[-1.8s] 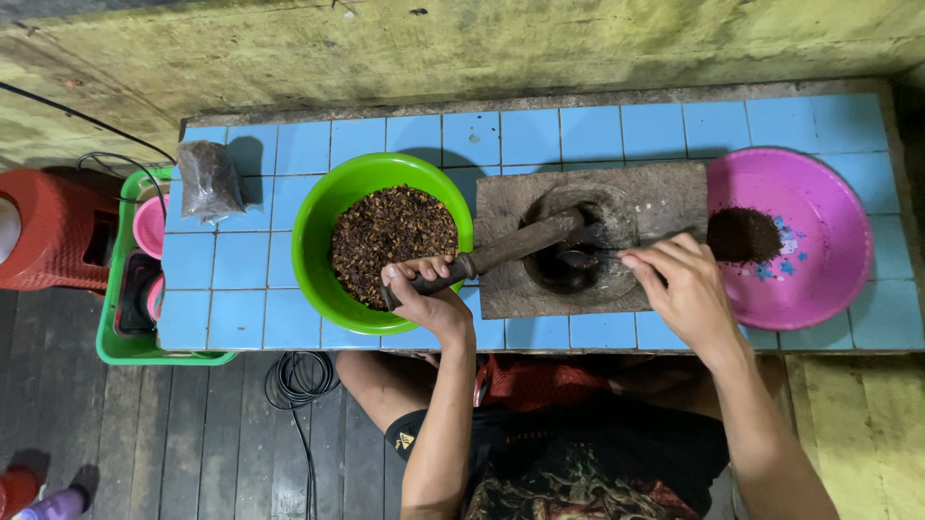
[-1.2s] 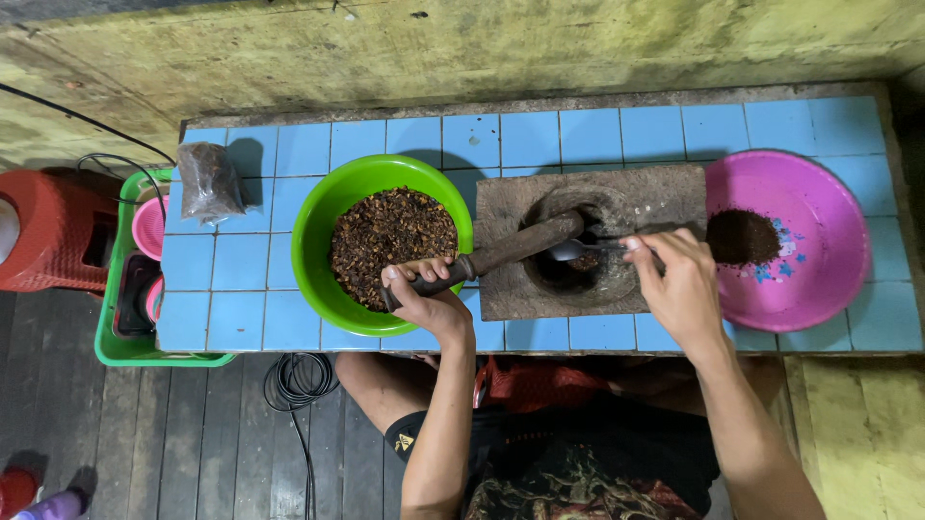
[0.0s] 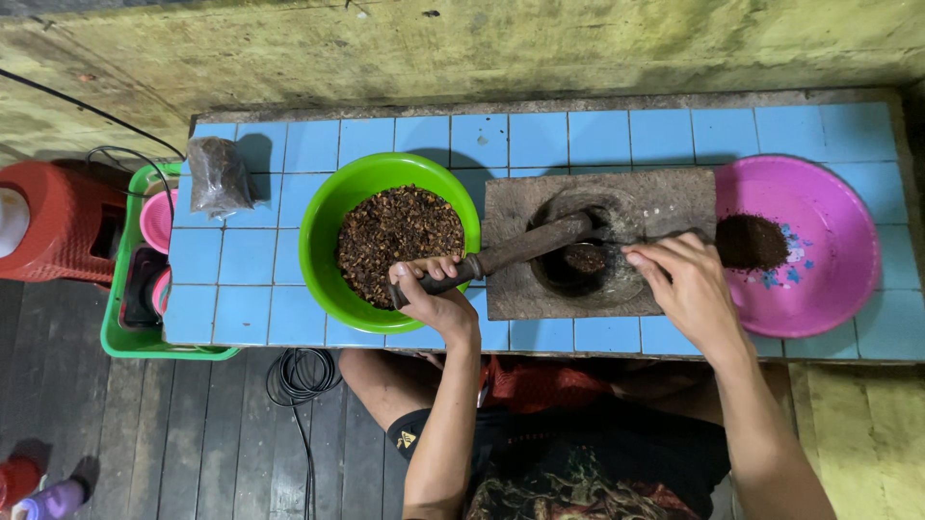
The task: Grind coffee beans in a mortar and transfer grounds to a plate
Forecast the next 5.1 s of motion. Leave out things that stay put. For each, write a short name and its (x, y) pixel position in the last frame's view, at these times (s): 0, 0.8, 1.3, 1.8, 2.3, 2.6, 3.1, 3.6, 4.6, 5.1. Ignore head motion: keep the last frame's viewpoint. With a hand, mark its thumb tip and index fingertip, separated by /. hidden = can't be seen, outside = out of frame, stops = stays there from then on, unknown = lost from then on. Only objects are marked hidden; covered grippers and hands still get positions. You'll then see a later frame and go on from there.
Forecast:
metal spoon: (619, 246) (632, 256) (643, 255) (630, 256) (626, 253) (637, 250) (621, 253) (630, 248) (647, 242) (639, 245)
right hand: (633, 259)/(628, 256) (660, 245)/(658, 262) (673, 244)/(662, 246) (651, 245)/(648, 255) (651, 246)/(648, 251) (664, 237)/(658, 248) (640, 244)/(637, 251) (661, 232)/(651, 244) (687, 227)/(669, 241) (659, 236)/(652, 242)

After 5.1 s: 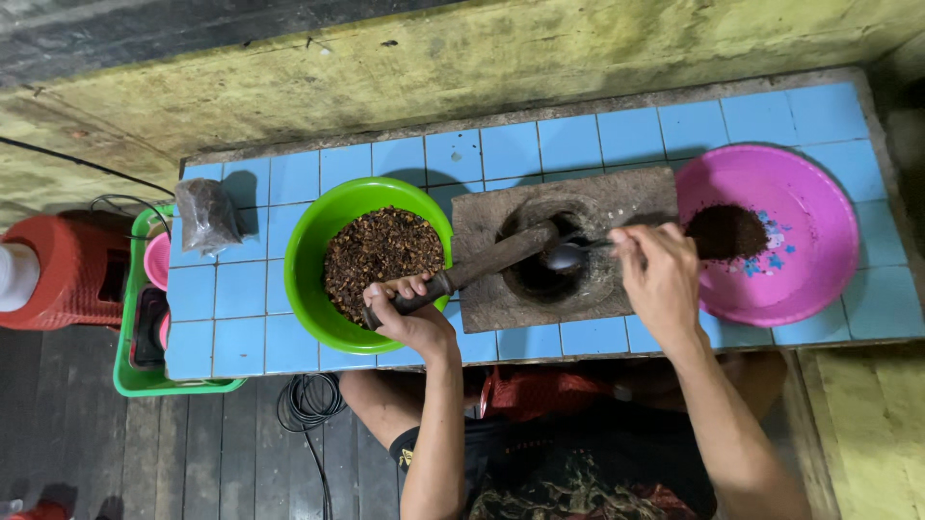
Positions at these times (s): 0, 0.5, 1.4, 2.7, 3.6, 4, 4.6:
wooden pestle: (465, 272) (464, 273) (462, 273) (491, 270) (561, 255) (560, 259) (552, 267)
metal spoon: (601, 247) (613, 247) (590, 244) (671, 215) (670, 232) stops
left hand: (372, 289)/(390, 300) (372, 288)/(390, 300) (373, 285)/(391, 299) (422, 244)/(445, 278) (543, 213)/(557, 260) (554, 216)/(566, 254) (529, 224)/(550, 264)
right hand: (617, 236)/(614, 242) (625, 232)/(630, 244) (601, 244)/(595, 244) (746, 225)/(698, 225) (730, 245)/(685, 252) stops

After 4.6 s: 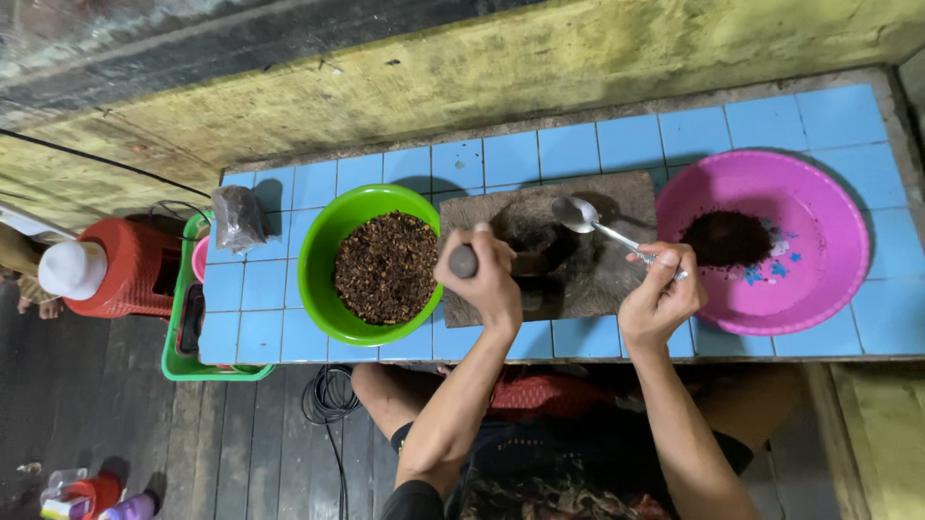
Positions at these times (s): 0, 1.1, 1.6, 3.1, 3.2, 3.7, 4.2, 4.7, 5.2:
wooden pestle: (502, 263) (502, 268) (504, 263) (497, 274) (494, 275) (500, 276) (507, 267) (504, 270) (490, 281)
left hand: (482, 223)/(499, 260) (470, 236)/(494, 272) (470, 232)/(494, 263) (471, 241)/(490, 275) (464, 246)/(483, 277) (470, 243)/(492, 277) (478, 235)/(501, 264) (488, 239)/(511, 271) (484, 244)/(494, 283)
right hand: (677, 250)/(639, 258) (674, 252)/(637, 262) (672, 254)/(635, 262) (656, 247)/(625, 258) (659, 246)/(628, 256) (658, 250)/(625, 260) (657, 249)/(625, 260) stops

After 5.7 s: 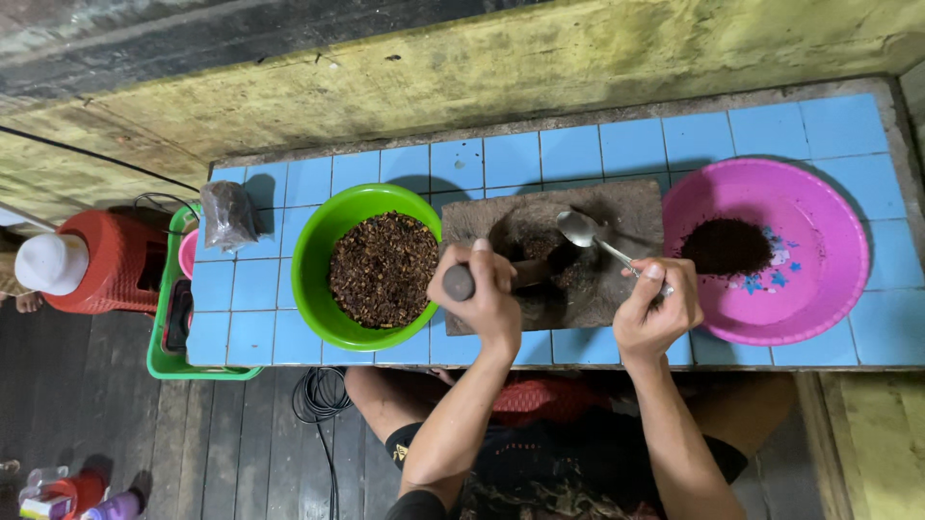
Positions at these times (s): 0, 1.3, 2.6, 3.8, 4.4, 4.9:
left hand: (481, 238)/(499, 275) (477, 240)/(502, 272) (452, 241)/(477, 277) (454, 240)/(477, 279) (474, 239)/(498, 282) (461, 251)/(491, 288)

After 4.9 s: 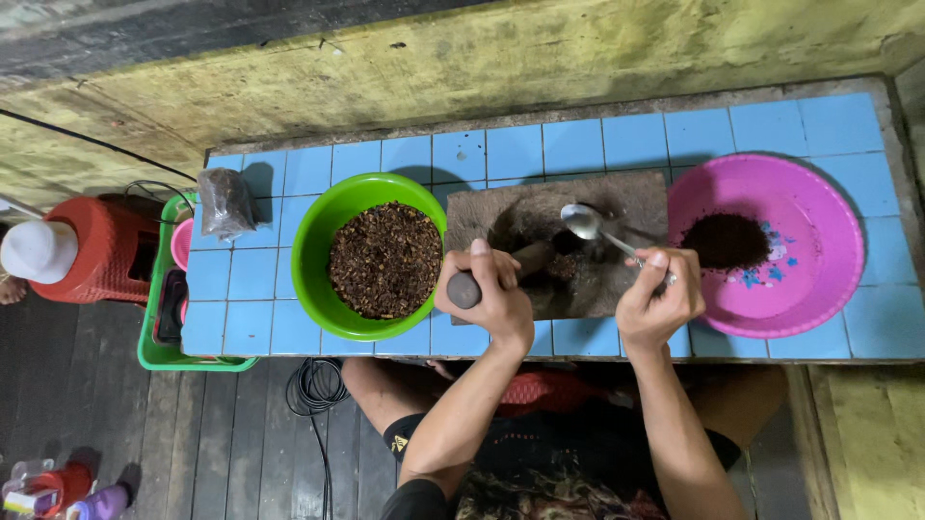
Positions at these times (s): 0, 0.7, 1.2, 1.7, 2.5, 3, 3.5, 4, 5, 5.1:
wooden pestle: (509, 267) (529, 259) (457, 271) (433, 269) (438, 266) (438, 266) (437, 265) (453, 254) (450, 258) (451, 262)
metal spoon: (619, 243) (622, 244) (591, 241) (568, 259) (574, 255) (556, 272) (555, 270) (568, 258) (568, 245) (563, 251)
left hand: (475, 238)/(504, 275) (526, 221)/(541, 258) (388, 251)/(404, 282) (335, 280)/(356, 300) (339, 278)/(362, 293) (345, 282)/(365, 297) (344, 280)/(363, 297) (365, 255)/(380, 275) (356, 262)/(370, 278) (355, 264)/(371, 281)
right hand: (664, 249)/(634, 262) (675, 252)/(640, 262) (593, 246)/(594, 240) (586, 271)/(581, 266) (591, 262)/(585, 261) (562, 286)/(556, 279) (556, 290)/(552, 282) (580, 271)/(574, 267) (581, 259)/(572, 248) (572, 266)/(563, 261)

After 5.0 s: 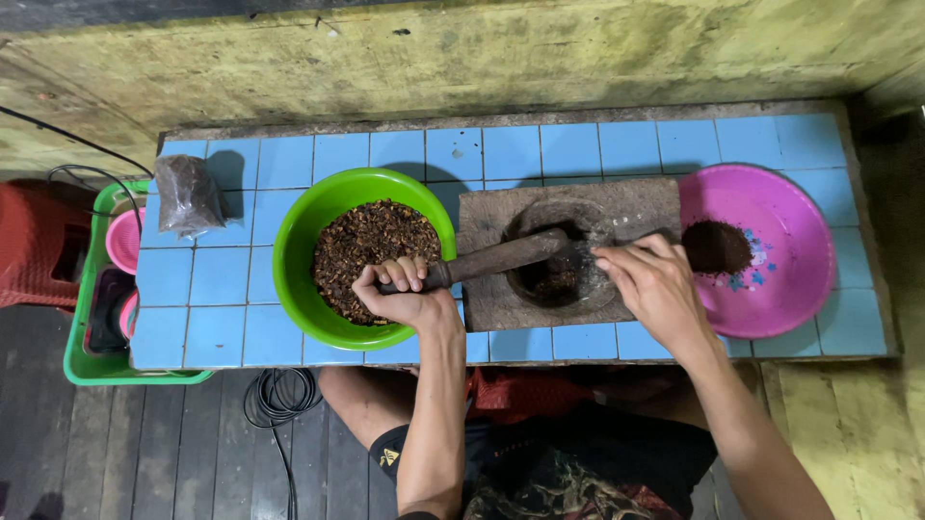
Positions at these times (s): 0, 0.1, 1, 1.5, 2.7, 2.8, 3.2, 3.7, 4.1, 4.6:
left hand: (368, 267)/(384, 285) (366, 270)/(385, 289) (359, 286)/(389, 298) (367, 284)/(390, 297) stops
right hand: (606, 267)/(594, 256) (597, 274)/(585, 268) (596, 280)/(591, 274) (604, 270)/(595, 270) (613, 261)/(603, 262) (616, 254)/(608, 250) (599, 285)/(588, 276) (617, 260)/(612, 256) (611, 261)/(602, 256) (586, 281)/(571, 264)

